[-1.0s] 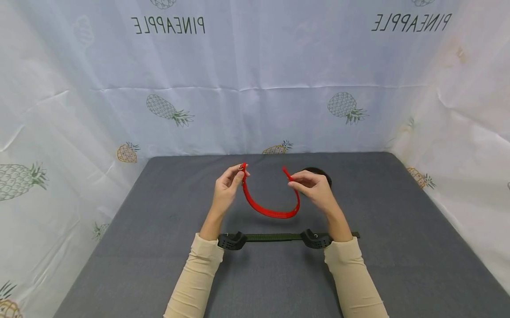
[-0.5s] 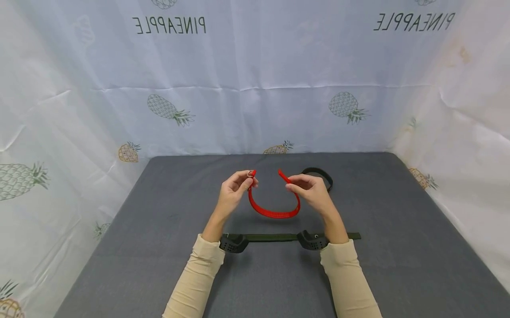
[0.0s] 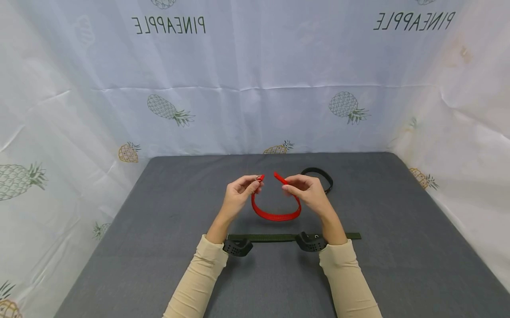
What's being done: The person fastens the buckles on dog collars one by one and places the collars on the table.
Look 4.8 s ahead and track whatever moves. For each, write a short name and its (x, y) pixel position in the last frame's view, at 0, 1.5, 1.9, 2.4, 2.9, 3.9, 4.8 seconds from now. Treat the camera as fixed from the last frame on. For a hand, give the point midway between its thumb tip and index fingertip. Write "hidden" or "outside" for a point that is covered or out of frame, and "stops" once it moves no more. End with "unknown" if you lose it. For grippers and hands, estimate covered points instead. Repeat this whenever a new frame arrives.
left hand: (260, 182) (268, 186) (268, 188) (272, 194) (271, 198) (267, 189) (271, 195)
right hand: (284, 187) (282, 190) (280, 193) (278, 194) (269, 193) (274, 187) (270, 192)

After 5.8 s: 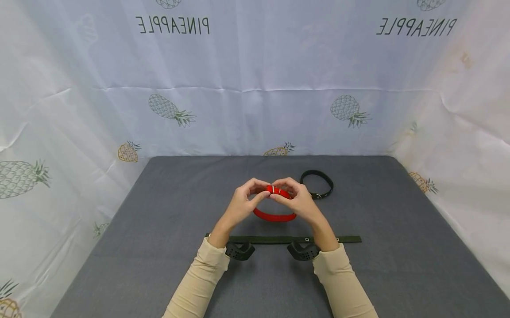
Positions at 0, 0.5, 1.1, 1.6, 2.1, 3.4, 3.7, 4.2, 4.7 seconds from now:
left hand: (270, 192) (272, 194) (270, 194) (265, 190) (260, 186) (262, 186) (268, 190) (271, 193) (270, 195)

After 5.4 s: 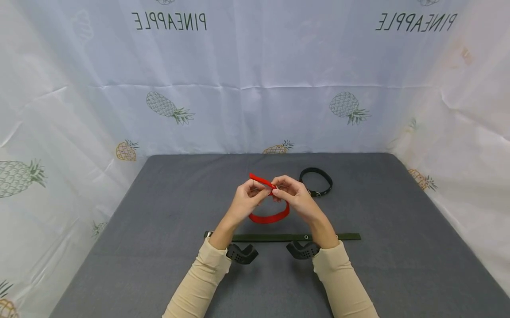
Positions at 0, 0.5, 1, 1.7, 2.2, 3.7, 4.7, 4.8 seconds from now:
red dog collar: (269, 219) (270, 219) (273, 212) (272, 212) (271, 210) (269, 205) (269, 210) (267, 210)
right hand: (272, 190) (274, 188) (284, 180) (280, 182) (280, 187) (277, 193) stops

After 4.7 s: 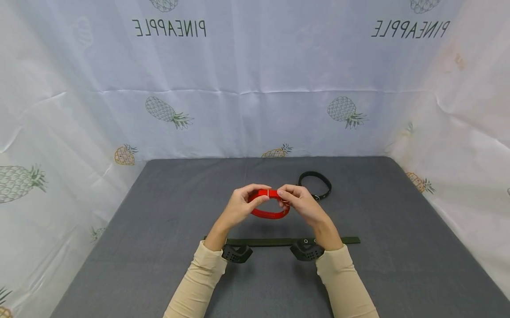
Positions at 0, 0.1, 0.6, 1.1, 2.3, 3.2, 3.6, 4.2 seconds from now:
red dog collar: (269, 215) (267, 215) (264, 209) (264, 206) (260, 176) (263, 181) stops
left hand: (269, 196) (268, 194) (259, 188) (255, 187) (231, 175) stops
right hand: (278, 198) (279, 196) (283, 197) (280, 195) (268, 185) (266, 190) (264, 194) (262, 197)

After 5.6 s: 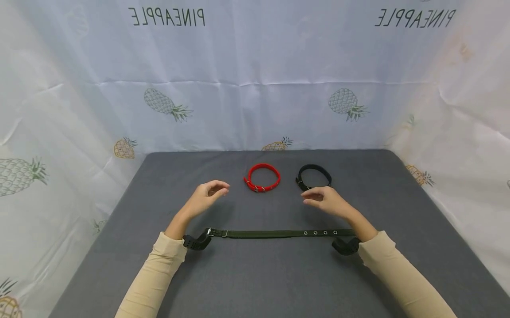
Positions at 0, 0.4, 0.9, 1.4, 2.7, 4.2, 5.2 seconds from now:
olive green dog collar: (279, 234) (279, 234) (279, 234) (280, 234) (276, 210) (276, 182) (275, 205)
left hand: (227, 191) (220, 208) (221, 228) (223, 238) (214, 210) (221, 179) (246, 176)
right hand: (305, 201) (325, 217) (340, 235) (340, 239) (339, 216) (335, 176) (299, 180)

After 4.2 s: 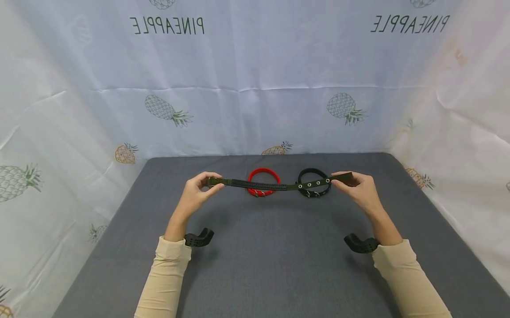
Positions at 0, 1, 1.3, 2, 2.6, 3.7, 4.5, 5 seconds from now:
olive green dog collar: (275, 186) (274, 209) (274, 215) (278, 224) (277, 218) (278, 211) stops
left hand: (221, 184) (245, 181) (253, 183) (264, 180) (258, 176) (264, 180) (267, 184) (271, 187)
right hand: (334, 180) (298, 184) (288, 186) (276, 182) (277, 182) (278, 186) (278, 189) (274, 188)

